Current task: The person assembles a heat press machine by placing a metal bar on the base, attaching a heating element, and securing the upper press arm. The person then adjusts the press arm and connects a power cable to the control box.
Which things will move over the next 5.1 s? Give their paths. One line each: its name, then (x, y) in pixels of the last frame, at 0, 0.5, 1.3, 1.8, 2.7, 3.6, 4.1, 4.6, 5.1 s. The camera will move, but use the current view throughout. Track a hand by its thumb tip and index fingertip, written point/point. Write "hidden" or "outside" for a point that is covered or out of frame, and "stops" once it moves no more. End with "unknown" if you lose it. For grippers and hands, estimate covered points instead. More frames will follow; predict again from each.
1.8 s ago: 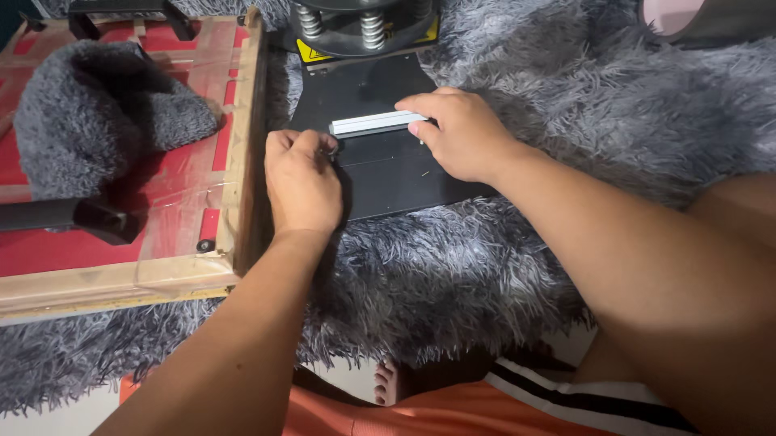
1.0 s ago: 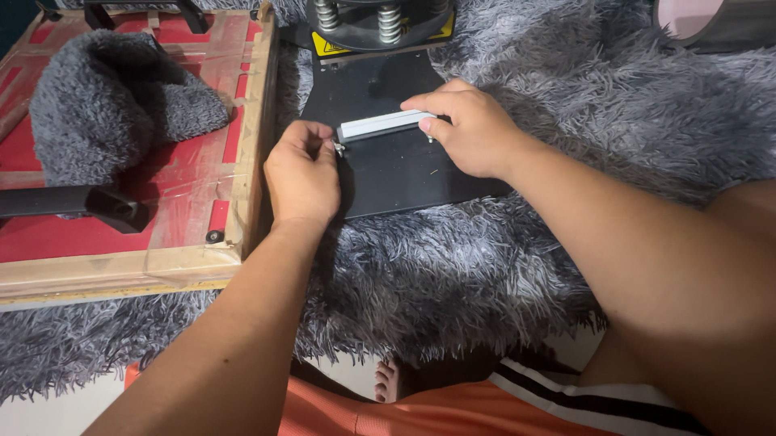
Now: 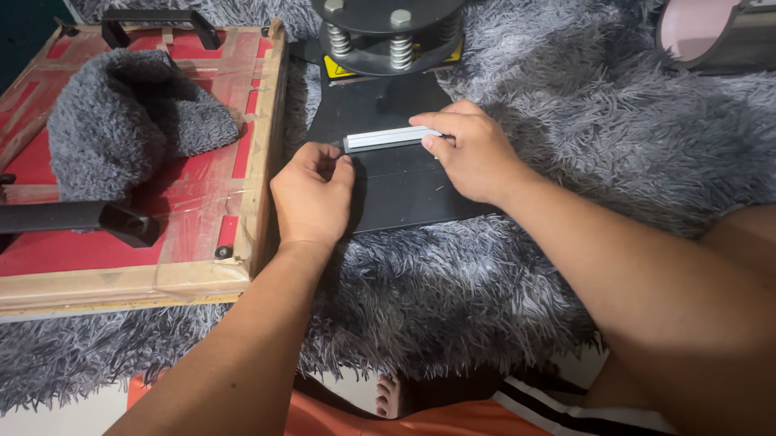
left hand: (345, 158)/(337, 158) (351, 165)/(334, 165) (335, 159)/(329, 165) (353, 176)/(335, 167) (338, 168)/(321, 172) (346, 162)/(344, 159) (360, 162)/(332, 172) (338, 169)/(331, 169) (339, 164)/(335, 165)
right hand: (425, 141)/(413, 121) (466, 124)/(455, 114) (440, 162)/(454, 160) (434, 169)/(434, 132) (436, 155)/(455, 131) (432, 159)/(456, 148) (434, 162)/(445, 159) (443, 173)/(450, 143) (437, 169)/(454, 155)

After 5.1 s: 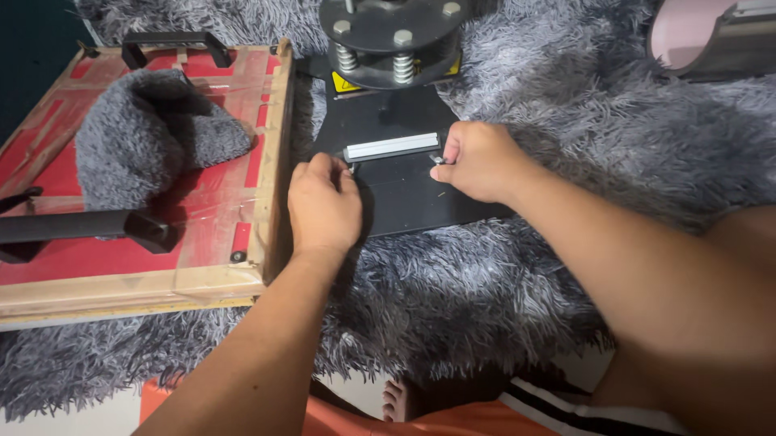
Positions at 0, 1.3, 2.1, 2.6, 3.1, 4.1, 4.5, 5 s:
left hand: (343, 170)/(340, 172) (351, 171)/(349, 169) (358, 170)/(342, 174) (346, 173)/(338, 182) (364, 170)/(340, 183) (344, 173)/(331, 177) (358, 175)/(337, 183) (342, 178)/(330, 178)

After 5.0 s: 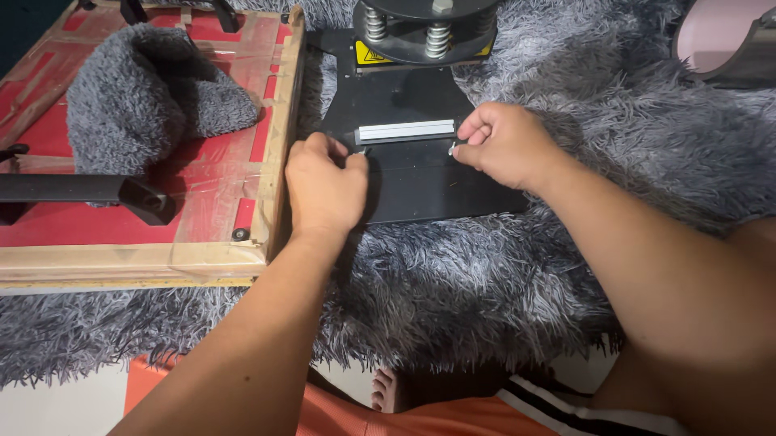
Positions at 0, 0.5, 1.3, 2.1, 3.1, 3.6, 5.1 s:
left hand: (352, 159)/(340, 159) (358, 157)/(342, 163) (380, 142)/(344, 157) (358, 150)/(342, 156) (373, 157)/(349, 157) (360, 154)/(360, 152) (354, 149)/(354, 147)
right hand: (456, 155)/(463, 140) (453, 158)/(462, 146) (449, 156)/(469, 157) (459, 154)/(465, 146) (451, 165)/(466, 148) (452, 151)/(470, 153) (457, 156)/(460, 146)

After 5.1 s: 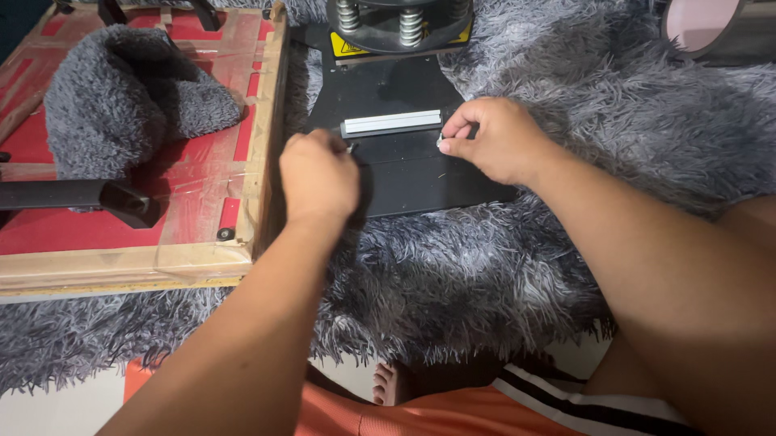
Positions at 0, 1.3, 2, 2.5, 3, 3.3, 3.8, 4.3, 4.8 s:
left hand: (339, 145)/(340, 143) (357, 148)/(341, 152) (345, 152)/(338, 152) (352, 150)/(336, 157) (347, 156)/(340, 156) (331, 149)/(329, 147) (351, 152)/(339, 154) (343, 141)/(334, 149) (348, 152)/(333, 159)

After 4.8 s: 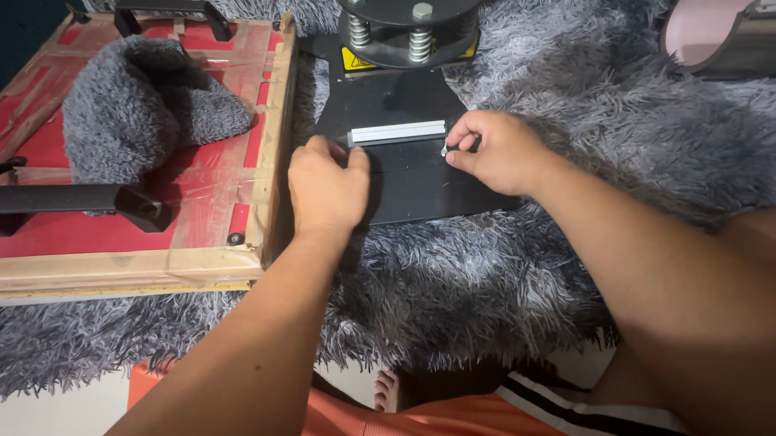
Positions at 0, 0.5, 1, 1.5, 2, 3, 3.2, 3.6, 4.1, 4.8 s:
left hand: (353, 157)/(338, 163) (351, 155)/(344, 155) (343, 154)/(340, 153) (362, 155)/(342, 158) (359, 154)/(339, 162) (356, 158)/(350, 156) (349, 159)/(350, 154) (336, 153)/(344, 150) (364, 145)/(335, 153) (357, 156)/(337, 151)
right hand: (449, 160)/(452, 144) (447, 158)/(451, 144) (446, 154)/(450, 145) (443, 159)/(455, 144) (444, 157)/(454, 147) (444, 156)/(453, 147) (444, 156)/(452, 146) (445, 157)/(454, 146) (442, 156)/(453, 146) (420, 163)/(433, 154)

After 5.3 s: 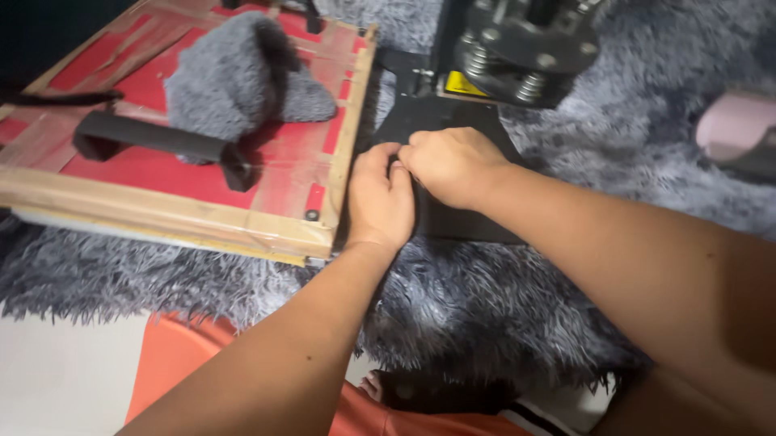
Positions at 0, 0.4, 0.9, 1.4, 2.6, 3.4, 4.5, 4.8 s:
left hand: (398, 164)/(397, 148) (385, 158)/(389, 135) (424, 163)/(397, 159) (402, 172)/(401, 160) (425, 155)/(397, 166) (420, 168)/(414, 162) (413, 174)/(409, 155) (412, 171)/(410, 165)
right hand: (419, 171)/(417, 168) (412, 165)/(418, 168) (501, 185)/(509, 169) (497, 180)/(507, 175) (494, 181)/(501, 180) (496, 200)/(500, 178) (498, 185)/(507, 166) (495, 186)/(508, 167)

